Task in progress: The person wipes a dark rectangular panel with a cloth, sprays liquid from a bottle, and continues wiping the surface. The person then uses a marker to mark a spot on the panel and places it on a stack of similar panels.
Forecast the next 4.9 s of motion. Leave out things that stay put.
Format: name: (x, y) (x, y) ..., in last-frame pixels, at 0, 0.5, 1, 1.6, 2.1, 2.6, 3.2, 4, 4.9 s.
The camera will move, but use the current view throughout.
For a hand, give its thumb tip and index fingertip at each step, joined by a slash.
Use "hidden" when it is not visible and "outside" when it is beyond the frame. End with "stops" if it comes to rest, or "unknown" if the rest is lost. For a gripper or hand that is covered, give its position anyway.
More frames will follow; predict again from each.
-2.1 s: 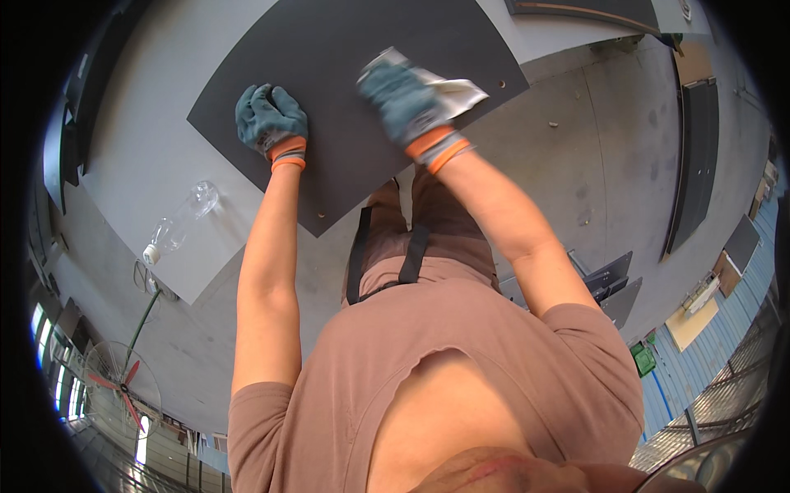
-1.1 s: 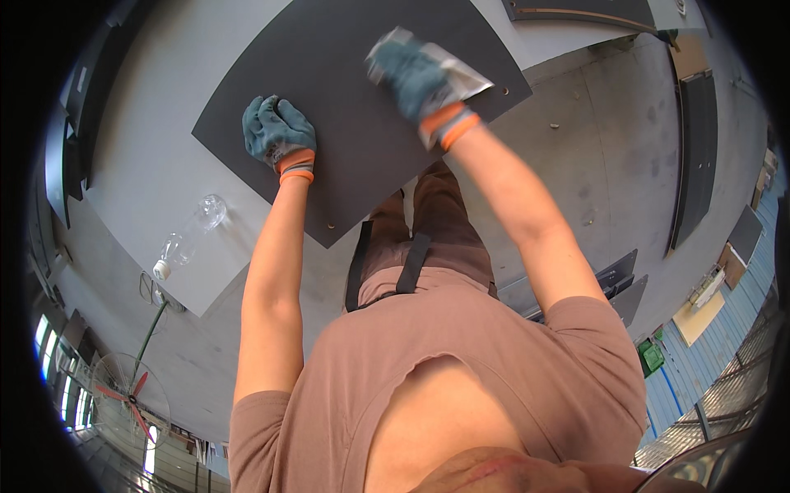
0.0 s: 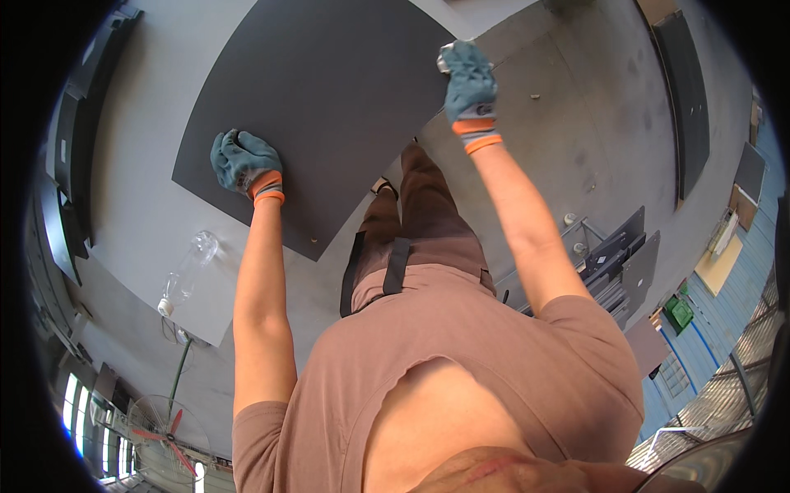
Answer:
large beige cloth: (449, 58) (437, 79) (455, 64) (450, 68) (460, 58) (442, 73) (458, 54) (456, 26) (458, 54)
right hand: (448, 75)/(437, 55) (444, 85)/(437, 69) (459, 77)/(452, 59) (455, 73)/(450, 64) (465, 68)/(457, 60) (443, 81)/(442, 67) (457, 63)/(452, 54) (393, 17)/(390, 11) (475, 10)/outside

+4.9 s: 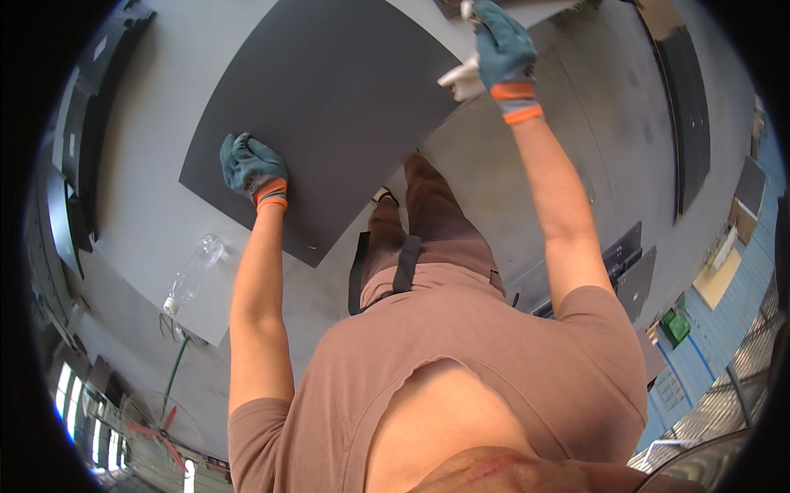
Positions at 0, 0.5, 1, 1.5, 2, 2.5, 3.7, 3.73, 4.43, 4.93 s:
large beige cloth: (467, 71) (303, 59) (489, 84) outside outside stops
black marker: hidden hidden hidden hidden hidden hidden (510, 51) (509, 55) (510, 73) (507, 74)
left hand: (251, 138)/(247, 133) (248, 146)/(240, 144) (241, 144)/(236, 145) (293, 53)/(276, 59) (314, 42)/(292, 44) (313, 40)/(291, 43) (430, 90)/(424, 84) stops
right hand: (486, 30)/(478, 14) (255, 97)/(246, 87) (449, 74)/(434, 57) outside outside outside (483, 57)/(480, 52) (482, 60)/(479, 56) (482, 77)/(482, 70) (480, 76)/(479, 70)

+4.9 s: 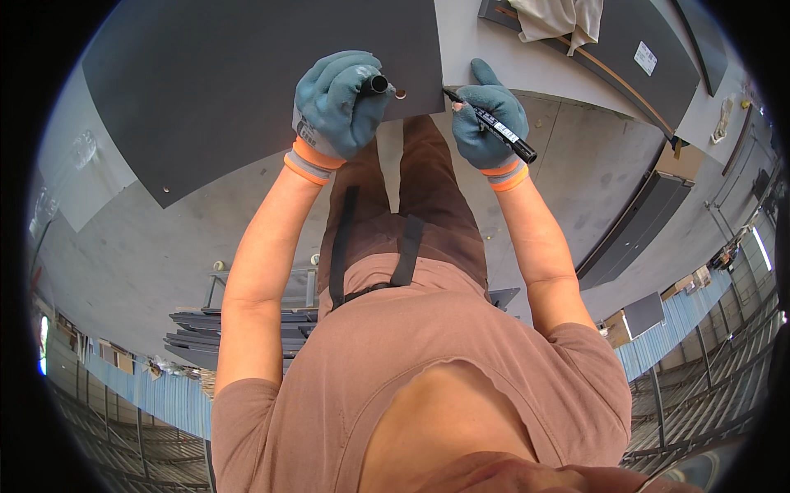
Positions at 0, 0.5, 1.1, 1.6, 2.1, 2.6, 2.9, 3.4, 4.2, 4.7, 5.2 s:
black marker: (491, 123) (489, 119) (495, 112) (499, 120) (483, 73) hidden hidden hidden hidden hidden hidden
black marker cap: (377, 84) (377, 85) (377, 87) (399, 86) (418, 101) hidden hidden hidden hidden hidden hidden
small white rag: hidden hidden hidden hidden hidden hidden hidden hidden (446, 194) (441, 76) (445, 85)
left hand: (381, 83)/(374, 73) (380, 82)/(375, 71) (383, 84)/(373, 74) (399, 92)/(397, 78) (421, 114)/(419, 106) outside outside outside outside stops
right hand: (458, 102)/(461, 95) (451, 98)/(460, 91) (456, 90)/(462, 83) (451, 105)/(458, 85) (431, 77)/(420, 86) unknown

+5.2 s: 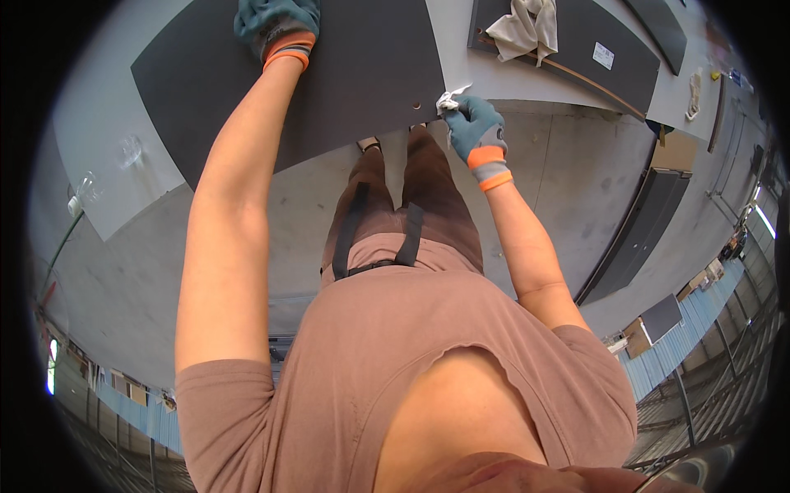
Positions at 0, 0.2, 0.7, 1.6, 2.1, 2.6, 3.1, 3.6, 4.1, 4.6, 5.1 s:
small white rag: (449, 100) (442, 83) (441, 77) (362, 64) (358, 173) (304, 167) (287, 182) (322, 170) (376, 164) (429, 139) (457, 97)
clear plastic bottle: (106, 173) (106, 173) (106, 173) (106, 173) (106, 173) (113, 161) (130, 142) (235, 225) (298, 186) (142, 145) (103, 165)
left hand: outside outside outside outside (208, 103)/(163, 124) (142, 144)/(108, 171) (165, 127)/(135, 123) (252, 191)/(233, 125) (269, 159)/(278, 89) (161, 129)/(141, 115) (120, 138)/(108, 160)
right hand: (445, 101)/(447, 98) (440, 82)/(441, 81) (440, 77)/(439, 76) (371, 79)/(375, 76) (379, 156)/(364, 141) (339, 131)/(312, 117) (325, 136)/(299, 121) (349, 125)/(329, 106) (394, 130)/(375, 107) (455, 118)/(438, 93) (461, 102)/(466, 91)

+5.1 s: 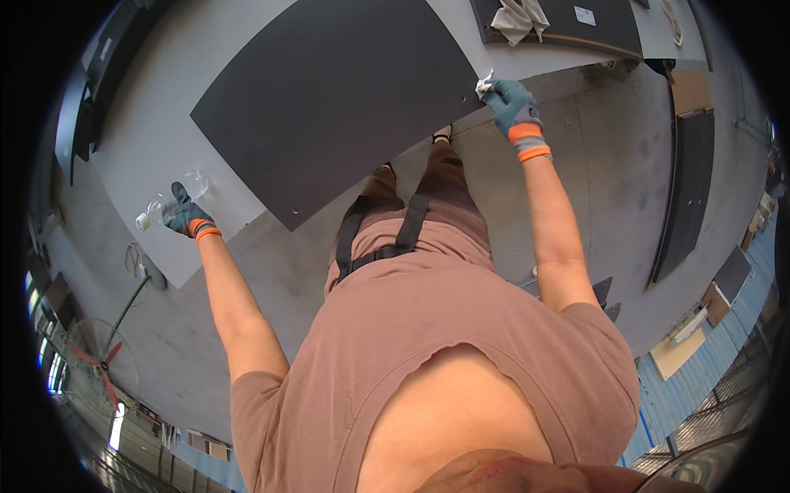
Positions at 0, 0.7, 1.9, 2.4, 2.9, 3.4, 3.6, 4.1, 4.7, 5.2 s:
dark rectangular panel: (336, 96) (336, 96) (336, 96) (336, 96) (339, 107) (336, 113) (359, 104) (640, 144) (694, 201) (699, 255)
small white rag: (485, 86) (516, 154) (506, 207) hidden hidden hidden hidden hidden hidden hidden
left hand: (186, 181)/(176, 202) (342, 83)/(310, 74) (344, 81)/(316, 72) (267, 200)/(266, 210) (287, 207)/(302, 209) (251, 195)/(274, 197) (245, 200)/(271, 198) (550, 113)/(532, 92) (719, 131)/(707, 121) (736, 186)/(732, 184)
right hand: (490, 92)/(491, 82) (514, 146)/(518, 149) (508, 201)/(509, 201) outside (478, 83)/(493, 98) (467, 75)/(476, 104) (516, 97)/(508, 121) (646, 227)/(629, 211) (654, 276)/(652, 255) (674, 310)/(677, 302)

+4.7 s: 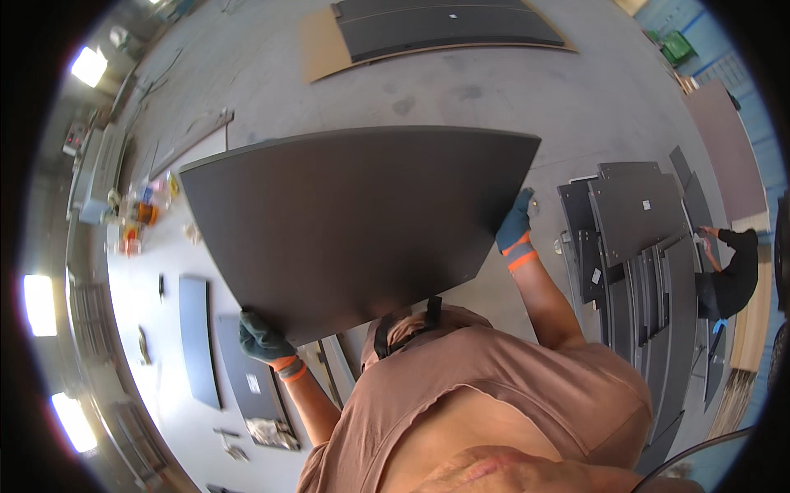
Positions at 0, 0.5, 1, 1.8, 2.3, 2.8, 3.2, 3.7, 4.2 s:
dark rectangular panel: (364, 228) (459, 121) (508, 46) (557, 28) (553, 21) (549, 23) (540, 33) (534, 42) (535, 41)
left hand: (239, 320)/(248, 306) (324, 70)/(330, 72) (429, 11)/(431, 14) outside/(509, 2) outside (532, 4)/(526, 3) (532, 16)/(525, 14) (528, 26)/(523, 24) (529, 27)/(524, 24)
right hand: (518, 193)/(493, 189) (569, 111)/(556, 101) (579, 51)/(572, 46) (597, 38)/(594, 40) (588, 36)/(585, 39) (578, 41)/(575, 44) (563, 50)/(560, 54) (551, 59)/(550, 63) (553, 56)/(551, 59)

